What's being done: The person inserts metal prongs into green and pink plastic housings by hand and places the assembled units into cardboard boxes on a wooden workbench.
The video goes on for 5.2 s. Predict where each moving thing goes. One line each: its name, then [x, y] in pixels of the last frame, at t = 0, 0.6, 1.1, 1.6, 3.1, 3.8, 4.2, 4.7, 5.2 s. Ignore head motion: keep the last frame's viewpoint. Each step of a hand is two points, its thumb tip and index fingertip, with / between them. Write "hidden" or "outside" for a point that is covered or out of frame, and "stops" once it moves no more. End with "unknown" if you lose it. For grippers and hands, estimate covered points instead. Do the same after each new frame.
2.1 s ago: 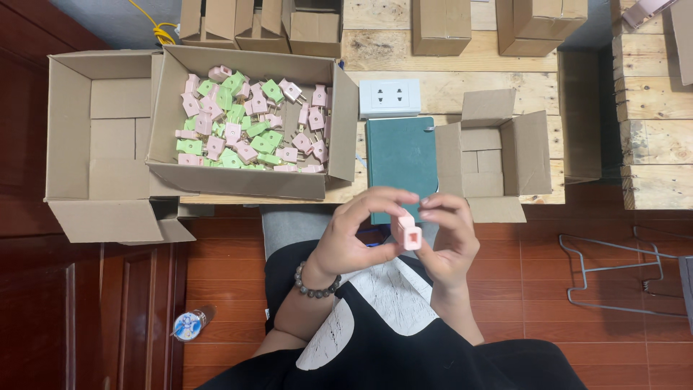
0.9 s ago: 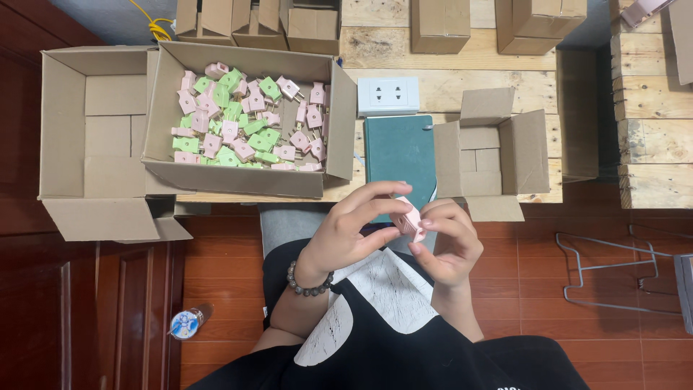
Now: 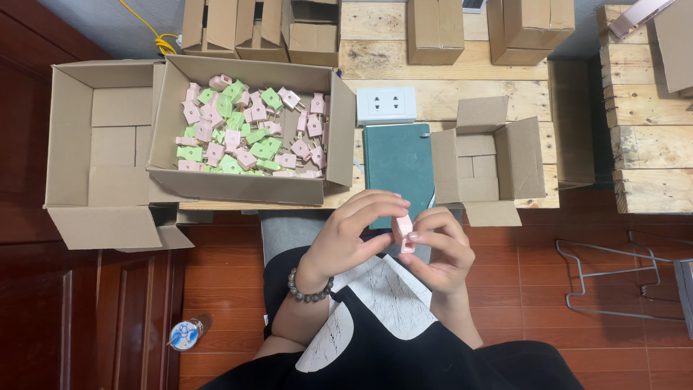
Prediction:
pink plastic plug: [404, 233] [401, 224] [402, 229] [403, 225] [403, 235] [382, 146] [383, 123] [384, 98] [384, 78]
left hand: [399, 234]/[409, 215] [393, 235]/[394, 213] [397, 238]/[400, 212] [398, 244]/[390, 209] [400, 244]/[402, 223] [382, 159]/[381, 138] [368, 103]/[365, 97] [382, 100]/[382, 100] [373, 85]/[388, 75]
right hand: [399, 253]/[410, 236] [415, 232]/[419, 209] [413, 248]/[417, 223] [418, 233]/[416, 210] [408, 234]/[400, 203] [387, 169]/[409, 136] [366, 128]/[384, 99] [370, 132]/[390, 104] [371, 130]/[389, 104]

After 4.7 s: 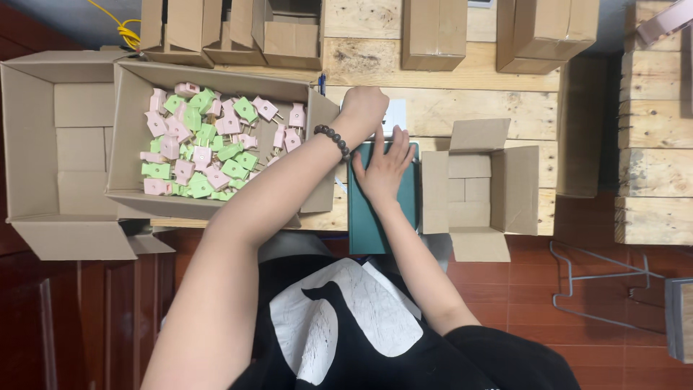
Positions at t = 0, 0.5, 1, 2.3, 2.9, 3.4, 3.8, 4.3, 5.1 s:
pink plastic plug: [368, 132] [373, 101] hidden [382, 118] [380, 102] [380, 88] hidden hidden [367, 161]
left hand: [373, 113]/[373, 112] [360, 107]/[377, 96] [388, 106]/[388, 111] [373, 115]/[384, 118] [390, 114]/[389, 117] [378, 93]/[385, 91] [354, 109]/[369, 96] [369, 111]/[370, 114] [374, 171]/[378, 145]
right hand: [357, 154]/[380, 126] [358, 153]/[378, 126] [357, 155]/[379, 131] [361, 153]/[373, 127] [358, 156]/[374, 141] [361, 152]/[374, 125] [361, 152]/[373, 126] [359, 154]/[374, 129] [363, 156]/[380, 131]

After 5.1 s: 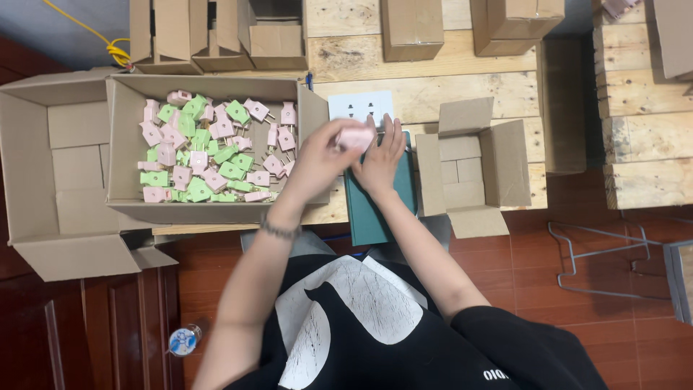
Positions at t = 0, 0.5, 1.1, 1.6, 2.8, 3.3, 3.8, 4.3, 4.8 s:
pink plastic plug: [355, 139] [380, 193] [442, 146] [442, 146] [430, 182] stops
pink plastic plug: [272, 134] [272, 134] [272, 134] [272, 134] [360, 261] [378, 270] stops
left hand: [364, 150]/[365, 125] [377, 207]/[371, 169] [385, 213]/[386, 199] [365, 235]/[371, 219] [348, 290]/[350, 259] [364, 292]/[365, 267] [370, 300]/[371, 271] [373, 302]/[370, 271] [371, 287]/[374, 267]
right hand: [353, 145]/[367, 118] [383, 207]/[392, 187] [445, 152]/[448, 149] [452, 144]/[456, 156] [363, 276]/[371, 251] [389, 282]/[401, 261] [390, 296]/[400, 274] [399, 286]/[402, 261] [378, 300]/[387, 284]

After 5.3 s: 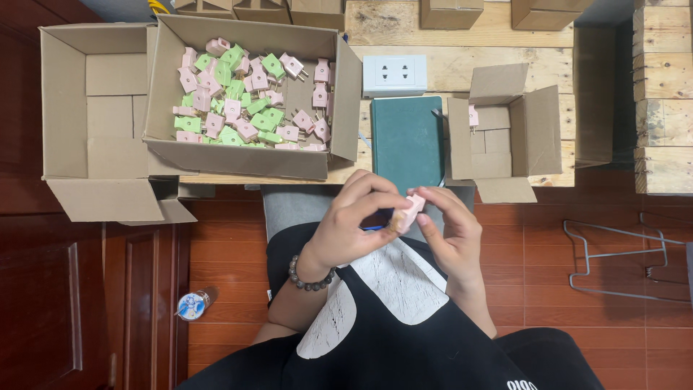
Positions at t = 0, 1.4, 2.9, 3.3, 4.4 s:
left hand: [406, 225]/[411, 204] [398, 217]/[404, 204] [403, 225]/[400, 176] [401, 217]/[410, 199] [405, 227]/[411, 200]
right hand: [417, 214]/[419, 190] [415, 232]/[426, 225] [425, 224]/[428, 205] [397, 237]/[410, 221] [411, 216]/[417, 190]

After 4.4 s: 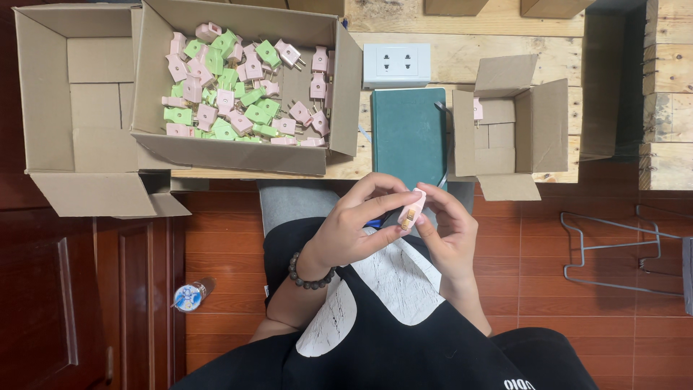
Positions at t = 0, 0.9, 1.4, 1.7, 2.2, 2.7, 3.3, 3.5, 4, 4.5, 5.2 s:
pink plastic plug: [412, 210] [420, 209] [414, 212] [413, 208] [417, 219] [415, 208] [414, 211] [414, 216] [407, 197] [384, 126] hidden
left hand: [410, 227]/[417, 199] [399, 216]/[413, 196] [401, 226]/[405, 213] [403, 222]/[410, 208] [414, 225]/[421, 208] [404, 221]/[409, 191] [398, 211]/[408, 205] [411, 229]/[415, 206] [411, 204]/[414, 183] [386, 137]/[383, 116] [386, 53]/[386, 61]
right hand: [415, 214]/[421, 186] [429, 217]/[440, 202] [422, 225]/[435, 220] [419, 220]/[430, 212] [403, 219]/[416, 195] [425, 219]/[441, 195] [425, 221]/[441, 202] [423, 217]/[424, 197] [435, 224]/[438, 174] [398, 142]/[403, 121] [378, 100]/[387, 82]

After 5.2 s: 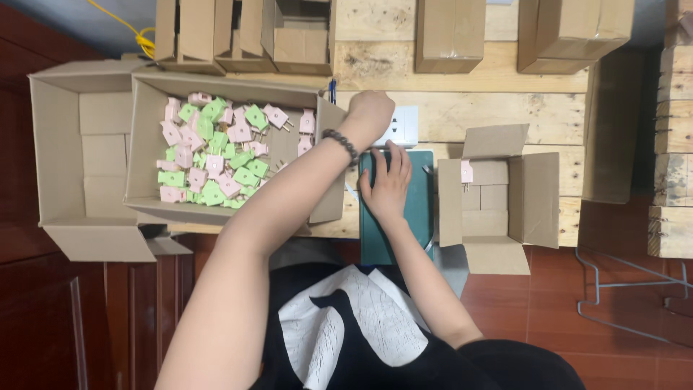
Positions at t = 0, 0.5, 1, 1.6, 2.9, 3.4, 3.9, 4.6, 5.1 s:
pink plastic plug: hidden hidden hidden hidden hidden hidden [373, 123] [364, 157] [355, 193]
left hand: [378, 113]/[378, 120] [375, 116]/[376, 121] [390, 122]/[397, 125] [397, 116]/[399, 121] [391, 114]/[398, 125] [400, 123]/[398, 108] [371, 122]/[377, 120] [376, 117]/[377, 117] [363, 202]/[367, 169]
right hand: [366, 168]/[374, 151] [365, 173]/[380, 141] [366, 173]/[380, 142] [364, 176]/[380, 151] [363, 172]/[384, 144] [365, 171]/[383, 144] [365, 172]/[380, 140] [362, 174]/[379, 141] [383, 176]/[393, 148]

